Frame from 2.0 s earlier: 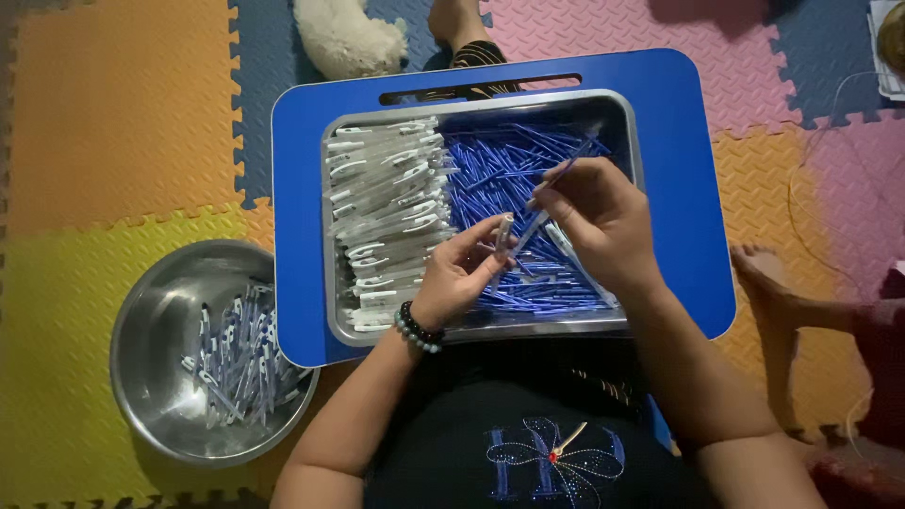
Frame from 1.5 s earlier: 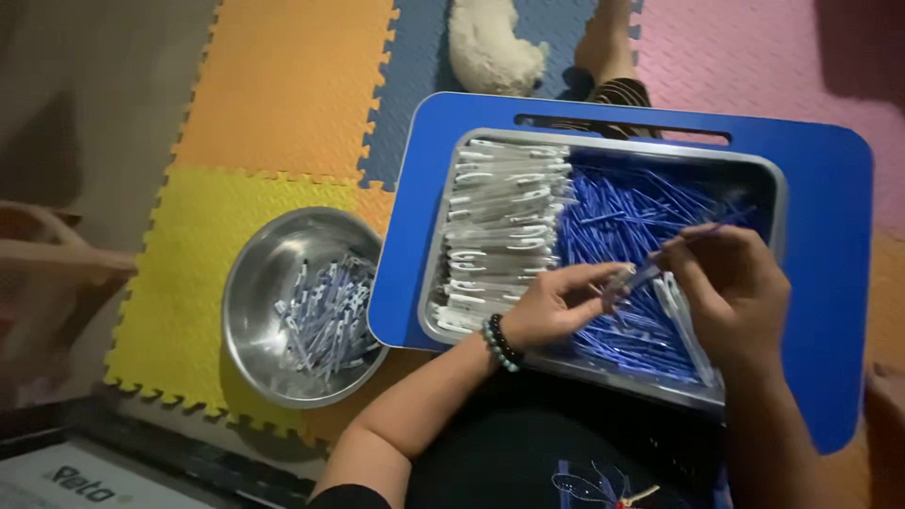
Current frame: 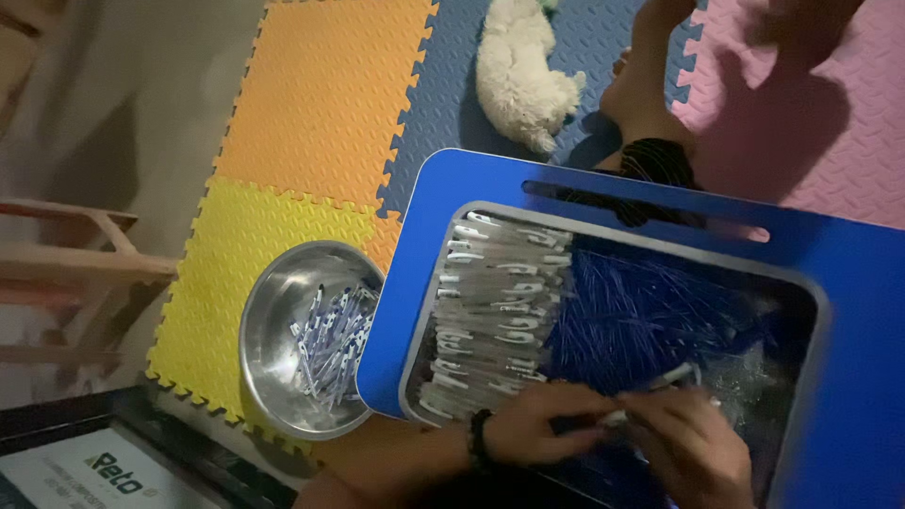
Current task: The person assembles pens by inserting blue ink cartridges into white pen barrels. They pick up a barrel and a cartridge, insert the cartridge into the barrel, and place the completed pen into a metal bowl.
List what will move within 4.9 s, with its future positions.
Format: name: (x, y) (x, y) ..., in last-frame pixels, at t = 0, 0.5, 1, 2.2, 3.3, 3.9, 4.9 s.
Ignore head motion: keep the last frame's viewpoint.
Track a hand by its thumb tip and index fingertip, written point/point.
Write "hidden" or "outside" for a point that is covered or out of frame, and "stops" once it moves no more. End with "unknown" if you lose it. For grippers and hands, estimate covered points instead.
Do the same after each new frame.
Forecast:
white translucent pen barrel: (608, 420) (603, 423) (607, 423) (591, 414) (596, 415) (595, 404) (589, 416)
left hand: (599, 437)/(618, 413) (601, 439)/(619, 408) (603, 438)/(622, 407) (591, 429)/(604, 400) (591, 423)/(609, 397) (588, 420)/(604, 388) (593, 413)/(608, 376)
right hand: (632, 431)/(630, 400) (642, 415)/(642, 395) (682, 406)/(690, 372) (689, 421)/(698, 397) (700, 422)/(731, 382) (714, 409)/(720, 393) (676, 425)/(685, 423)

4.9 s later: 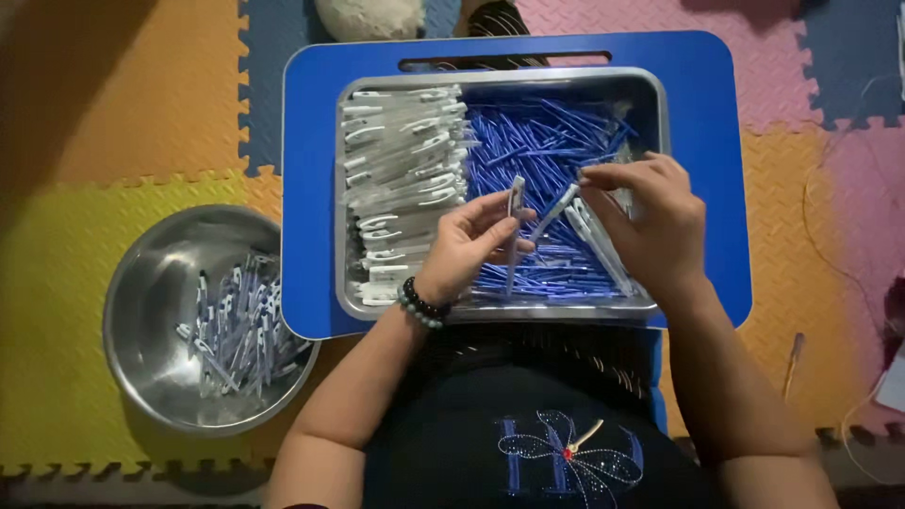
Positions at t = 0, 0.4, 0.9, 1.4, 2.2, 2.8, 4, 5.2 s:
white translucent pen barrel: (513, 229) (507, 226) (500, 214) (509, 222) (522, 219) (524, 217) (531, 205) (180, 217)
left hand: (515, 220)/(518, 190) (503, 213)/(507, 189) (500, 211)/(497, 181) (511, 223)/(510, 189) (525, 235)/(530, 199) (523, 230)/(530, 206) (520, 226)/(528, 212) (217, 241)/(194, 220)
right hand: (580, 187)/(586, 172) (605, 170)/(603, 164) (598, 181)/(605, 173) (594, 170)/(591, 162) (544, 185)/(553, 137) (557, 178)/(554, 163) (564, 173)/(557, 172) (578, 20)/outside

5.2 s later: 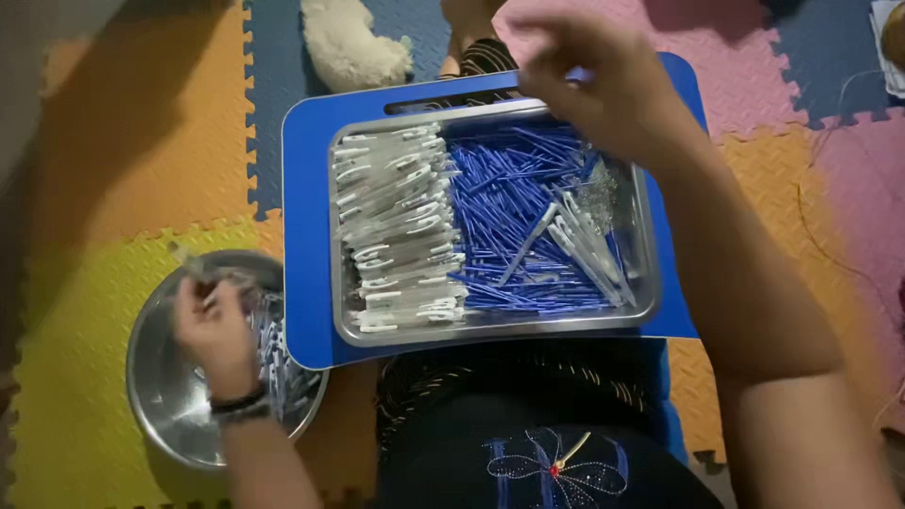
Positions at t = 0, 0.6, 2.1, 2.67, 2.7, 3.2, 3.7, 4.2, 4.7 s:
white translucent pen barrel: hidden hidden (476, 247) (492, 258) (492, 259) (473, 259) (479, 272) stops
blue ink cartridge: hidden hidden hidden hidden hidden hidden hidden (546, 161) (507, 185)
left hand: (227, 285)/(206, 267) (317, 255)/(306, 233) (471, 255)/(476, 245) (483, 265)/(489, 256) (484, 264)/(490, 255) (470, 266)/(471, 237) (483, 285)/(481, 255) stops
right hand: (524, 69)/(507, 23) (584, 181)/(592, 184) (531, 227)/(522, 222) (531, 234)/(511, 228) (530, 235)/(510, 228) (564, 201)/(562, 198) (615, 146)/(622, 154) (539, 162)/(548, 167) (508, 196)/(512, 170)

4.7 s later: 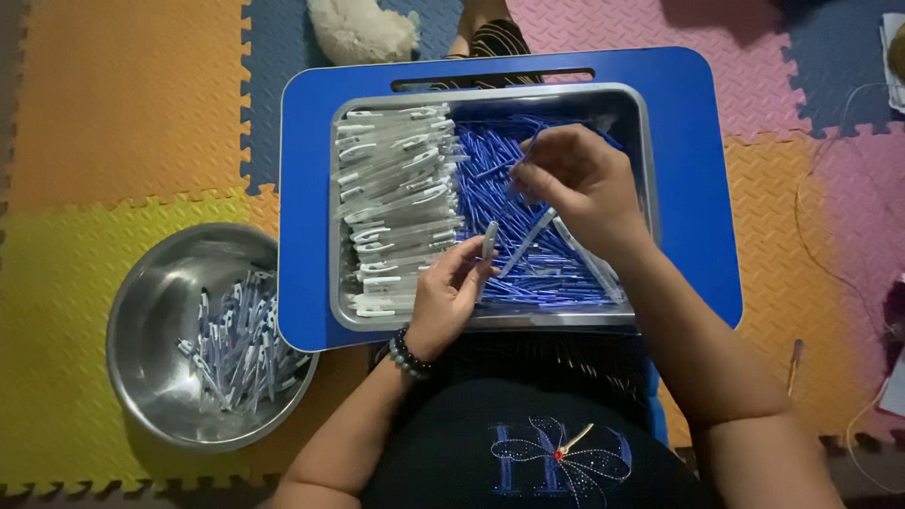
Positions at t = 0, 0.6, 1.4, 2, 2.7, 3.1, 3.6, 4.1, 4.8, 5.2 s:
white translucent pen barrel: (486, 250) (488, 252) (493, 252) (493, 250) (492, 247) (501, 234) (502, 236) (501, 236) (205, 317) hidden
blue ink cartridge: (520, 165) (557, 148) (519, 192) (512, 211) hidden hidden hidden hidden hidden hidden
left hand: (484, 265)/(488, 239) (486, 266)/(490, 237) (487, 270)/(493, 242) (488, 269)/(495, 247) (487, 265)/(493, 244) (486, 264)/(493, 245) (486, 265)/(495, 251) (485, 263)/(495, 248) (209, 330)/(187, 327) (488, 265)/(499, 250)
right hand: (521, 177)/(527, 150) (562, 160)/(556, 141) (519, 201)/(523, 160) (511, 211)/(521, 186) (515, 217)/(513, 203) (529, 193)/(525, 184) (523, 207)/(517, 205) (528, 210)/(519, 204) (609, 206)/(600, 191) (612, 190)/(605, 179)

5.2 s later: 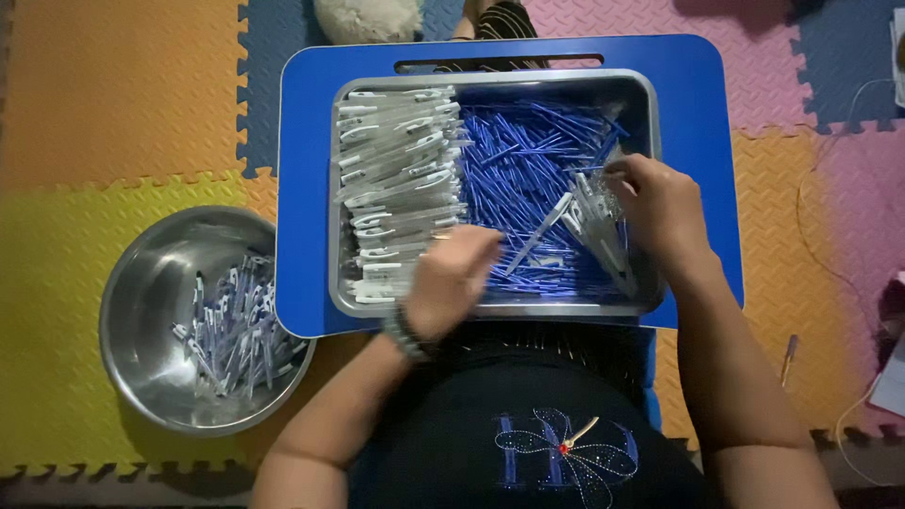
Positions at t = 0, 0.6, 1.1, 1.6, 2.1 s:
white translucent pen barrel: (537, 235) (538, 233) (528, 233) (518, 234) (518, 233)
left hand: (491, 254)/(503, 239) (517, 268)/(527, 244) (512, 264)/(523, 241) (506, 263)/(514, 239) (506, 265)/(515, 241)
right hand: (618, 180)/(611, 169) (586, 180)/(603, 156) (585, 187)/(576, 165) (615, 160)/(620, 163) (656, 133)/(663, 127)

